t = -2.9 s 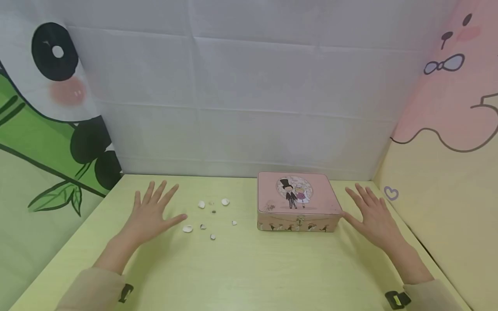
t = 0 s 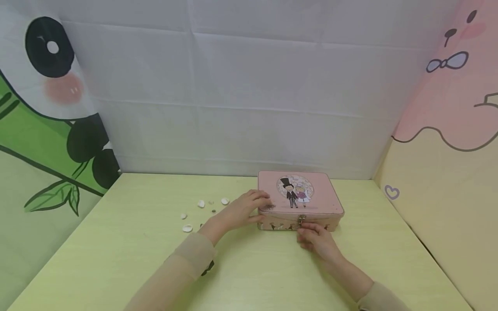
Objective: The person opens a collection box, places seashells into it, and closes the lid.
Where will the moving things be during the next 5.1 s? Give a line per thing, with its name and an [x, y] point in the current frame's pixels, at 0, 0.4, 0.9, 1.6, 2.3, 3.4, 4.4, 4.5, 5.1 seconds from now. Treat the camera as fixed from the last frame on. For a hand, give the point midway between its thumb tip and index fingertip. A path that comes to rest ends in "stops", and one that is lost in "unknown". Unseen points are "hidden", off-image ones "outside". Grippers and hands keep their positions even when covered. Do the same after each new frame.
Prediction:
right hand: [294, 227] [293, 225] [292, 223] [293, 225] [300, 224] [328, 207] [325, 207] stops

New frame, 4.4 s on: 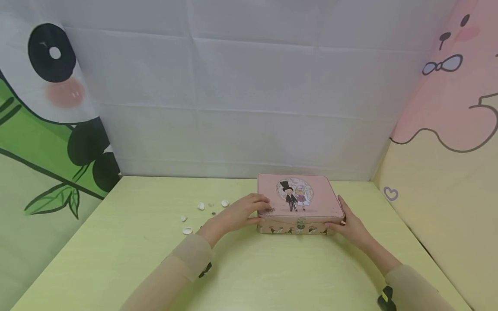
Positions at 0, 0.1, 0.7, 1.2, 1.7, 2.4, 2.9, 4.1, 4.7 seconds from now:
left hand: [260, 214] [260, 214] [260, 213] [260, 212] [260, 212] [264, 208] [263, 210] [264, 198] [264, 191]

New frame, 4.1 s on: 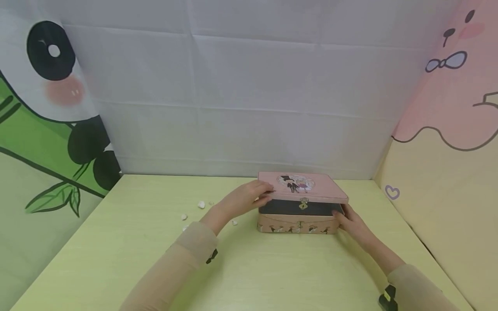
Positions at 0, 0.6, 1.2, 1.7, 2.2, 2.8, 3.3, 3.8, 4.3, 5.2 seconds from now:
left hand: [266, 196] [265, 189] [264, 179] [265, 173] [265, 169] [264, 167] [264, 169] [254, 174] [255, 211] [257, 219]
right hand: [328, 203] [330, 210] [331, 217] [338, 200] [341, 179] [340, 176] [341, 175] [341, 173] [342, 170] [341, 164]

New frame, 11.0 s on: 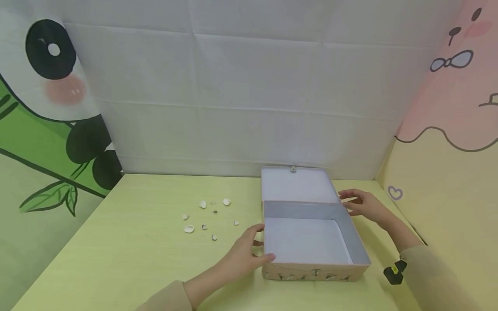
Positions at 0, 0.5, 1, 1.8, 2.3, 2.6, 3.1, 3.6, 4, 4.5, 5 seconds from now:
small white seashell: [215, 238] [215, 238] [215, 238] [215, 238] [215, 238] [215, 238] [216, 237] [215, 236] [217, 230] [222, 217] [235, 206]
left hand: [263, 239] [263, 239] [263, 239] [231, 228] [212, 230] [210, 232] [210, 236] [208, 236] [210, 230] [217, 219] [229, 207]

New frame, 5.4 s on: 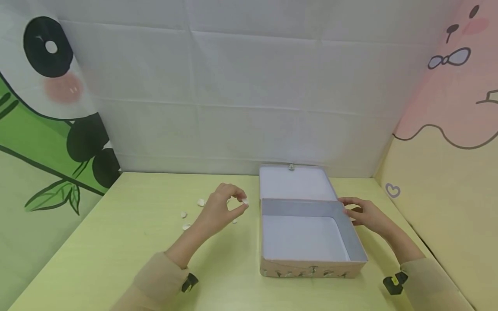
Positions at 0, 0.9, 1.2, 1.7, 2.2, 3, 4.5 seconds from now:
small white seashell: [245, 201] [276, 208] [280, 215] [281, 223] [287, 234] stops
left hand: [240, 202] [269, 209] [273, 216] [274, 224] [273, 222] [247, 218] [199, 224]

